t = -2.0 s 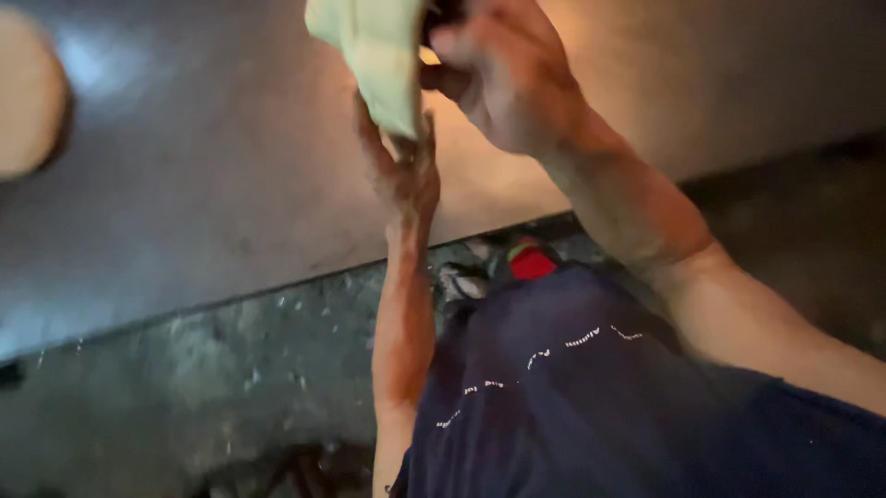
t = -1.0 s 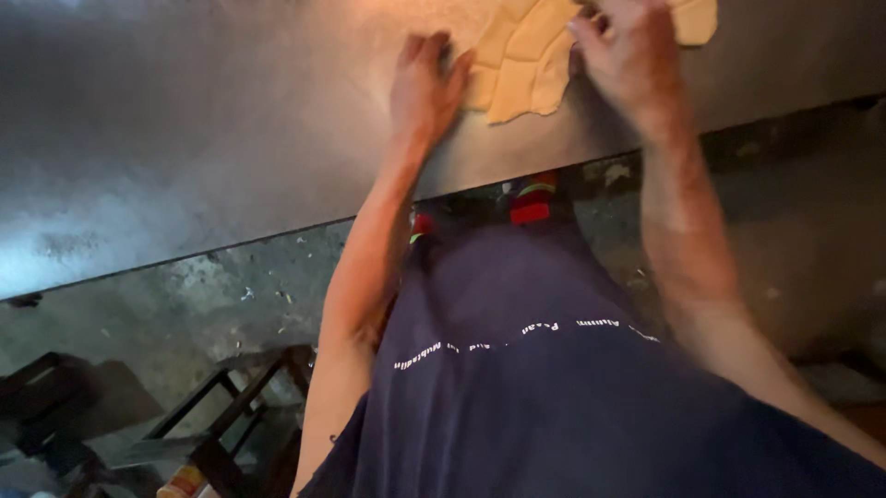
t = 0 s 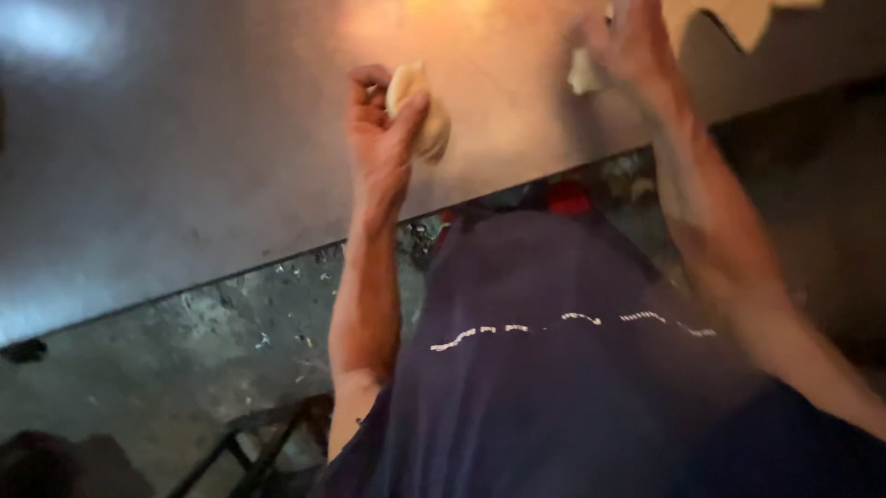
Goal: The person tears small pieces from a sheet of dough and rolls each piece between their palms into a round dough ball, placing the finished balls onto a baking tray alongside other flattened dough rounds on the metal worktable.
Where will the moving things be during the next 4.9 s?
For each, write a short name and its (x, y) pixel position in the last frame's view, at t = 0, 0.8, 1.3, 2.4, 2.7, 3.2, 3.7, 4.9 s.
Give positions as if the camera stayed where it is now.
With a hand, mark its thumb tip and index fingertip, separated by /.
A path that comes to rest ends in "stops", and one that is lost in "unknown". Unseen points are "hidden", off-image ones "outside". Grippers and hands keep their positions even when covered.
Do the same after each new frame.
small dough ball: (418, 111) (358, 43) hidden hidden hidden hidden hidden (451, 32)
small dough ball: (586, 69) (482, 186) hidden hidden hidden hidden hidden hidden
left hand: (421, 94)/(393, 77) (367, 44)/(361, 52) (433, 108)/(428, 102) (373, 142)/(371, 120) (413, 150)/(410, 130) (402, 121)/(398, 116) (394, 112)/(360, 79) (461, 11)/(439, 2)
right hand: (552, 53)/outside (497, 168)/(508, 150) (464, 103)/(476, 95) (489, 88)/(492, 77) (472, 121)/(473, 110) (462, 113)/(467, 99) (413, 99)/(406, 50) outside

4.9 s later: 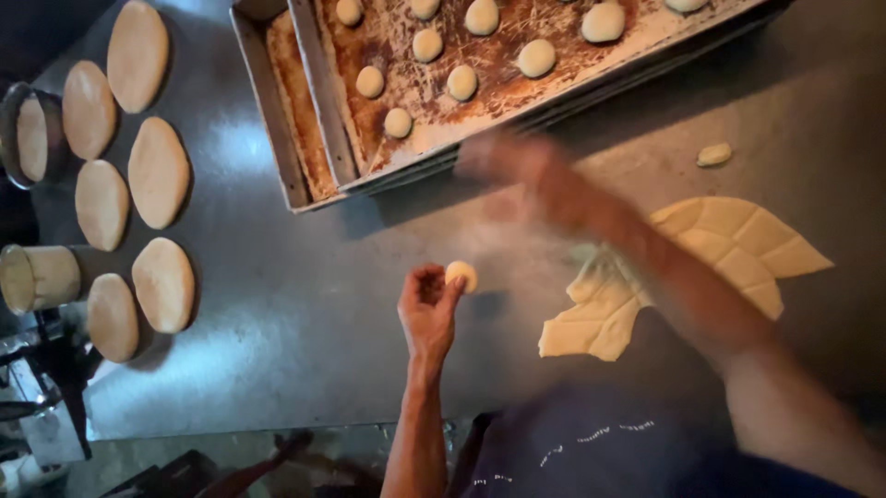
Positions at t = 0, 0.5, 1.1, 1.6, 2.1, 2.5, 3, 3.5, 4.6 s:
scored dough sheet: (720, 249) (720, 249) (624, 301) (621, 300) (683, 278) stops
small dough ball: (461, 277) hidden hidden hidden hidden (332, 52) stops
left hand: (458, 279)/(442, 270) (479, 299)/(463, 277) (558, 351)/(563, 324) (579, 353)/(586, 338) (403, 378)/(388, 371) (435, 369)/(425, 366) (452, 364)/(447, 356) (446, 388)/(439, 365) (410, 341)/(405, 340)

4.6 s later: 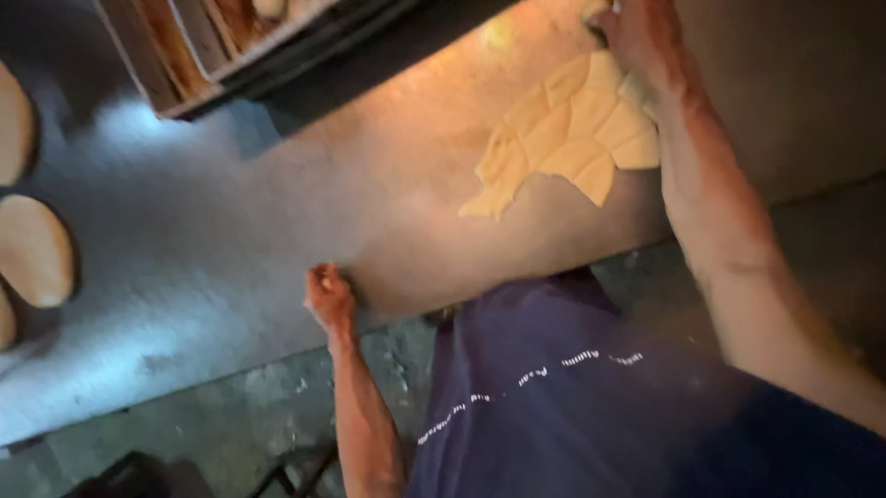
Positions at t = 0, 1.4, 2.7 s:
left hand: (332, 264)/(328, 265) (373, 256)/(362, 242) (333, 268)/(331, 256)

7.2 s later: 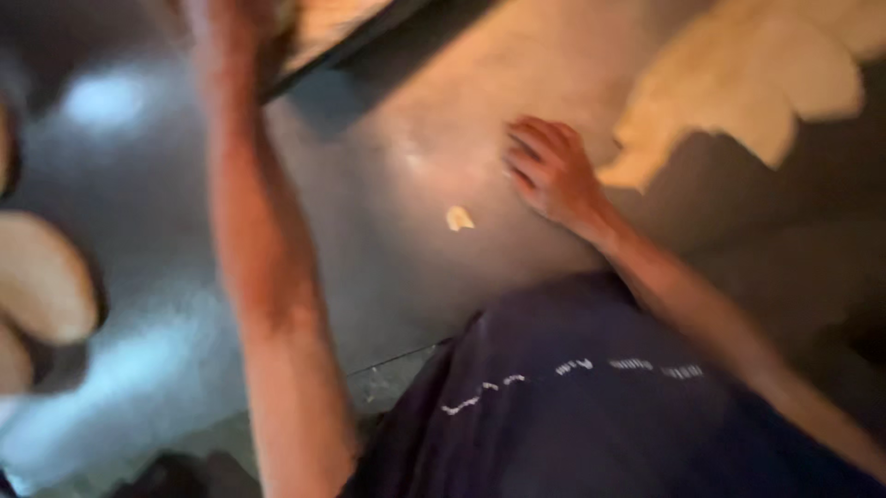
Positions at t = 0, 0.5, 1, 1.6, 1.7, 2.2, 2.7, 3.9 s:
scored dough sheet: (734, 83) (734, 83) (645, 169) (667, 204) stops
small dough ball: hidden hidden (590, 196) (412, 252) (401, 266) hidden hidden hidden
small dough ball: hidden hidden hidden hidden hidden (621, 239) (522, 172) hidden
right hand: (514, 174)/(511, 155) (598, 173)/(612, 153) (592, 213)/(596, 198) (549, 232)/(544, 201) (645, 175)/(659, 147) (635, 222)/(639, 204) (511, 183)/(521, 162) (569, 189)/(582, 176)

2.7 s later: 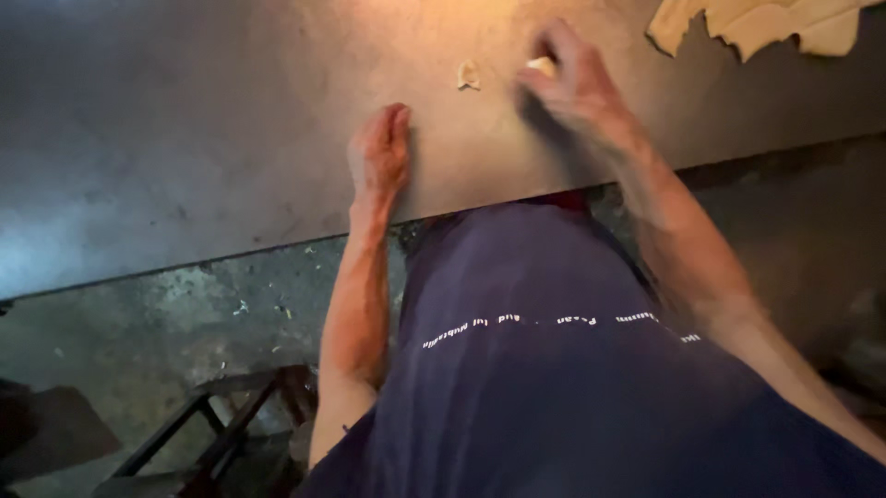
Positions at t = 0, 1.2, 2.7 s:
left hand: (405, 117)/(404, 115) (462, 115)/(460, 85) (408, 116)/(406, 95)
right hand: (527, 76)/(542, 55) (580, 106)/(598, 93) (547, 71)/(557, 65)

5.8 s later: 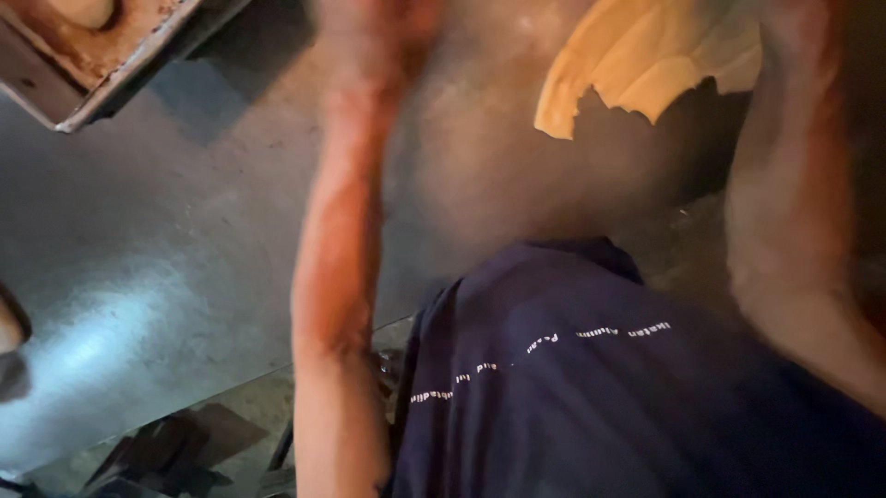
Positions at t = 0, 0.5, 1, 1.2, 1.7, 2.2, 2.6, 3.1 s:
scored dough sheet: (651, 55) (725, 56) (689, 14) stops
small dough ball: hidden hidden (429, 215) (397, 195) hidden hidden hidden hidden

